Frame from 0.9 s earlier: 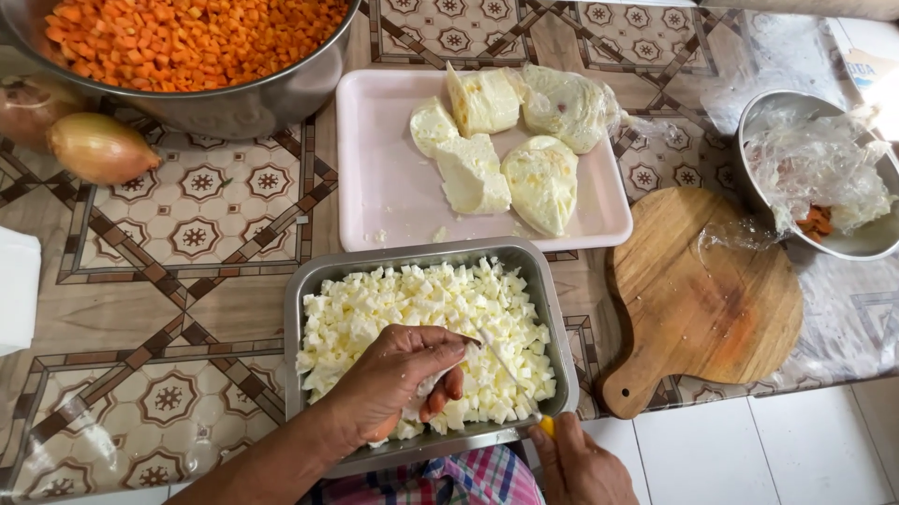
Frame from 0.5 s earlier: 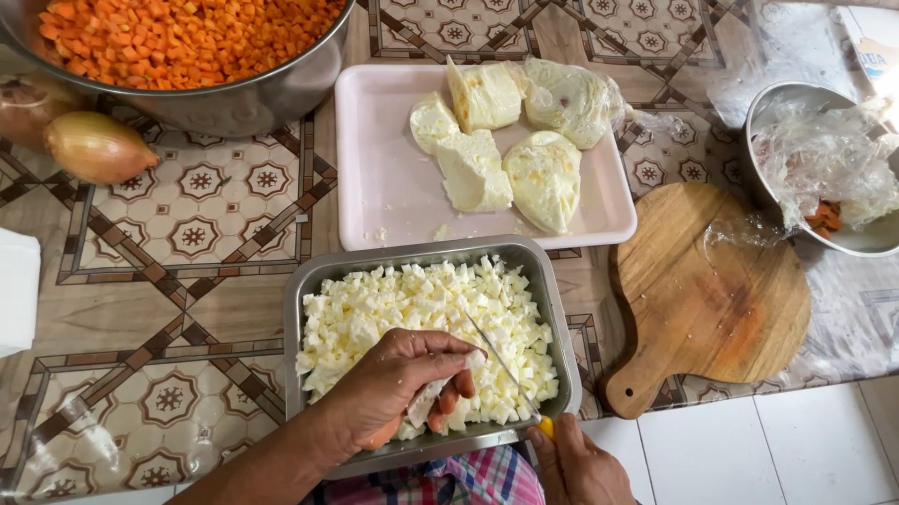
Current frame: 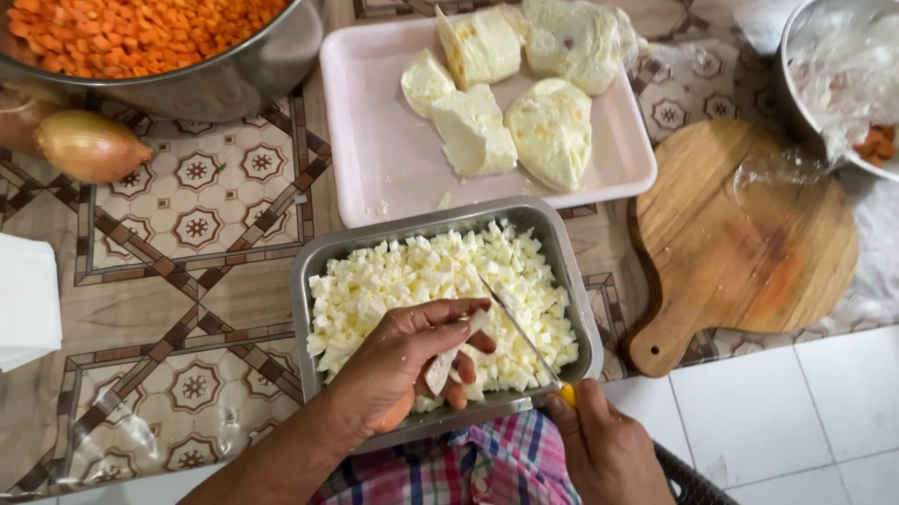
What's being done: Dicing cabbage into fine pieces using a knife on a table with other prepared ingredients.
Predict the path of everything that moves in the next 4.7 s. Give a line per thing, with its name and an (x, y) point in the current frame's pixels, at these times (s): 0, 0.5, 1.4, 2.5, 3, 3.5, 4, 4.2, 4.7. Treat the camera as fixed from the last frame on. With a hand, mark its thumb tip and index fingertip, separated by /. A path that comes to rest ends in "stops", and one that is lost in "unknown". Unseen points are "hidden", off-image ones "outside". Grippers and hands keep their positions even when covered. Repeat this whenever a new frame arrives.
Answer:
yellow-handled knife: (542, 361) (534, 374) (530, 380) (526, 377) (518, 372) (507, 381) (548, 355) (543, 364) (571, 352)
thin white cheese-like slice: (448, 358) (453, 361) (465, 342) (469, 341) (470, 337) (474, 332) hidden hidden hidden
left hand: (473, 332)/(494, 318) (478, 335)/(488, 331) (471, 337)/(444, 276) (467, 355)/(446, 259) (468, 351)/(445, 252) (474, 345)/(440, 248) (480, 343)/(493, 277) (496, 353)/(528, 303) (465, 161)/(448, 163)
right hand: (550, 405)/(572, 415) (547, 417)/(570, 431) (539, 418)/(562, 433) (535, 420)/(557, 436) (526, 417)/(551, 435) (518, 421)/(542, 438) (554, 399)/(573, 411) (549, 401)/(573, 413) (582, 392)/(592, 401)

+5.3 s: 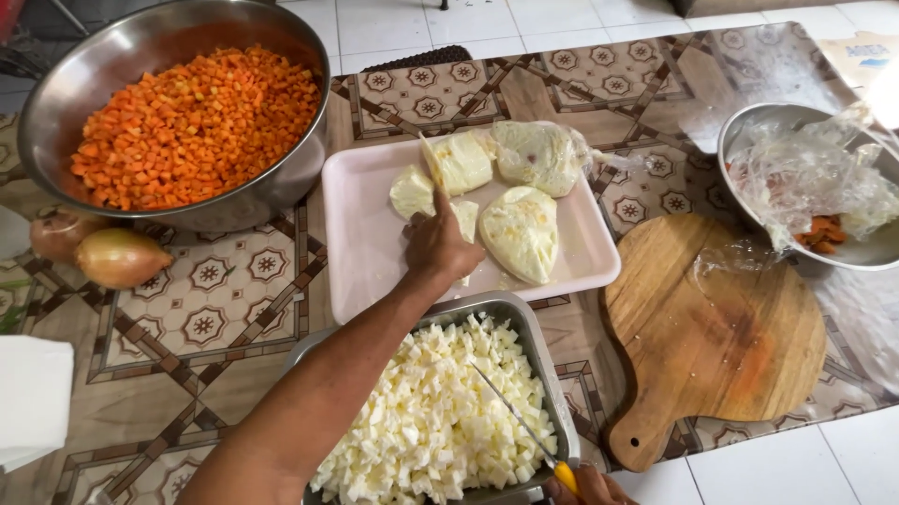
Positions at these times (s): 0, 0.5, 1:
yellow-handled knife: (538, 443) (541, 441) (545, 420)
angular white cheese-like chunk: (462, 222) (442, 254) (498, 372)
left hand: (479, 252)/(426, 182) (426, 254)/(439, 220) (488, 370)/(500, 318)
right hand: (549, 472)/(565, 488) (554, 473)/(567, 489) (550, 456)/(561, 448)

